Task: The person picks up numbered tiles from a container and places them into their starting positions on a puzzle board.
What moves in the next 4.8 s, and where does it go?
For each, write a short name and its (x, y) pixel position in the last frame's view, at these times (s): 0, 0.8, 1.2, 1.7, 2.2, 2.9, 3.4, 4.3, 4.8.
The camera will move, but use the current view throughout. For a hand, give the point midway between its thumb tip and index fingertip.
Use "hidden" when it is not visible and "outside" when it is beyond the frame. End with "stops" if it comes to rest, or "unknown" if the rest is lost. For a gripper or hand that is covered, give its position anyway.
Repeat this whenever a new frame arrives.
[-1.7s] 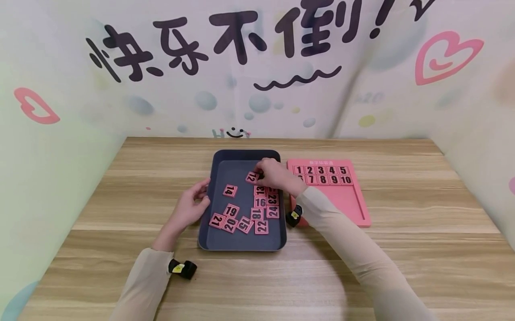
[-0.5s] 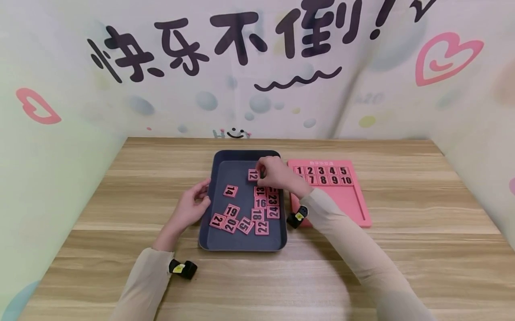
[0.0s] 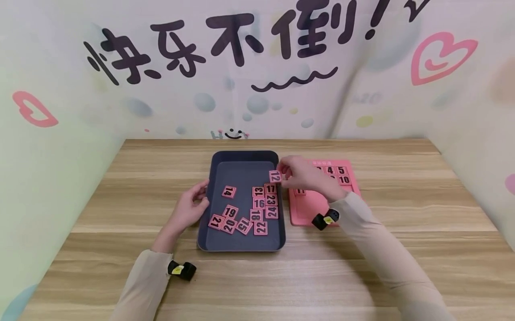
pink number tile 12: (275, 177) (316, 195) (318, 199) (317, 196) (310, 189) stops
right hand: (280, 178) (321, 195) (321, 196) (317, 198) (310, 191) (272, 183) (256, 189) (250, 188) (251, 187)

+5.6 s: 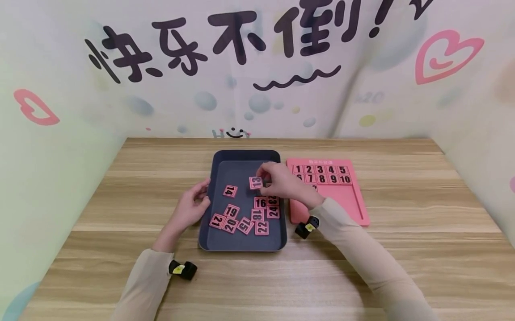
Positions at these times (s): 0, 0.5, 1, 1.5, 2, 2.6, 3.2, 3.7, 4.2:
pink number tile 13: (256, 183) (293, 179) (325, 191) (332, 192) (324, 188) stops
right hand: (258, 184) (295, 183) (328, 195) (332, 198) (326, 196) (322, 191) (269, 169) (244, 165) (234, 181)

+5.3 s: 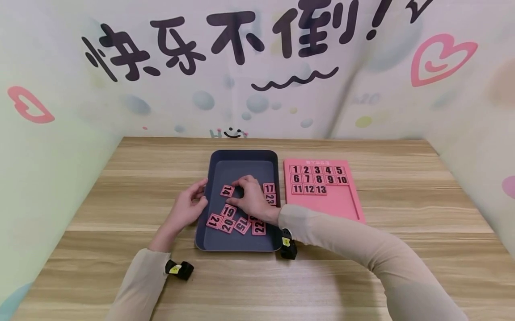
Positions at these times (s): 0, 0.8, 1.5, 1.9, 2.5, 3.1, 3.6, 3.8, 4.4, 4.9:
pink number tile 14: (227, 191) (225, 192) (226, 191) (231, 189) (231, 192) (234, 191) (233, 189) (231, 191) (263, 187) (298, 187)
right hand: (229, 192) (225, 197) (223, 198) (228, 193) (226, 192) (232, 188) (232, 189) (230, 191) (262, 187) (298, 188)

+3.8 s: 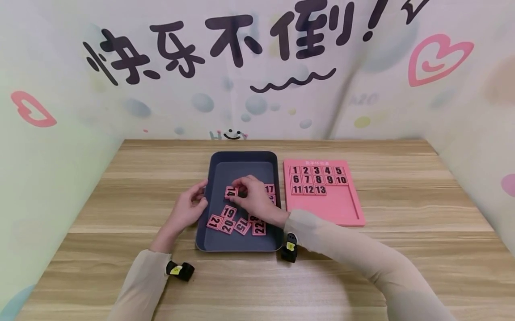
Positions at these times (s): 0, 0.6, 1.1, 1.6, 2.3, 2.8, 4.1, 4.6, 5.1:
pink number tile 14: (231, 192) (262, 187) (297, 187) (327, 197) (335, 202) (333, 190) stops
right hand: (230, 192) (262, 188) (298, 188) (326, 199) (334, 198) (335, 195) (282, 184) (244, 208) (239, 220)

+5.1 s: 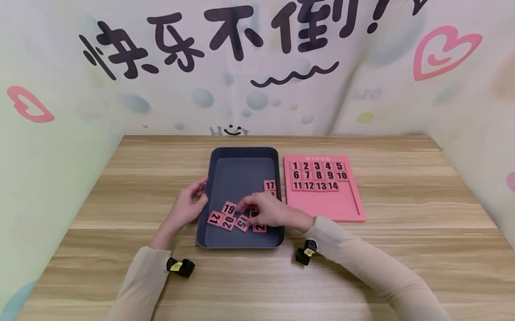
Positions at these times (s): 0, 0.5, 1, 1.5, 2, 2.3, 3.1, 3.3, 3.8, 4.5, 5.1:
pink number tile 15: (243, 223) (243, 224) (242, 223) (248, 210) (290, 197) (314, 202) (339, 201) (338, 200) (335, 201) (343, 197) (345, 195)
right hand: (239, 217) (241, 222) (242, 223) (249, 210) (290, 200) (313, 204) (336, 203) (336, 202) (333, 201) (340, 201) (340, 199)

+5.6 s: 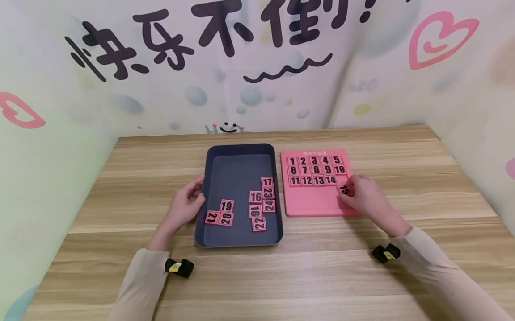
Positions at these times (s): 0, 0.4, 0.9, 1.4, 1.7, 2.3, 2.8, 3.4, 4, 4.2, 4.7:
pink number tile 15: (344, 190) (344, 192) (344, 187) (343, 180) stops
right hand: (343, 193) (341, 193) (346, 190) (345, 183) (345, 182) (307, 173) (273, 180) (254, 190) (253, 195) (253, 196) (255, 191)

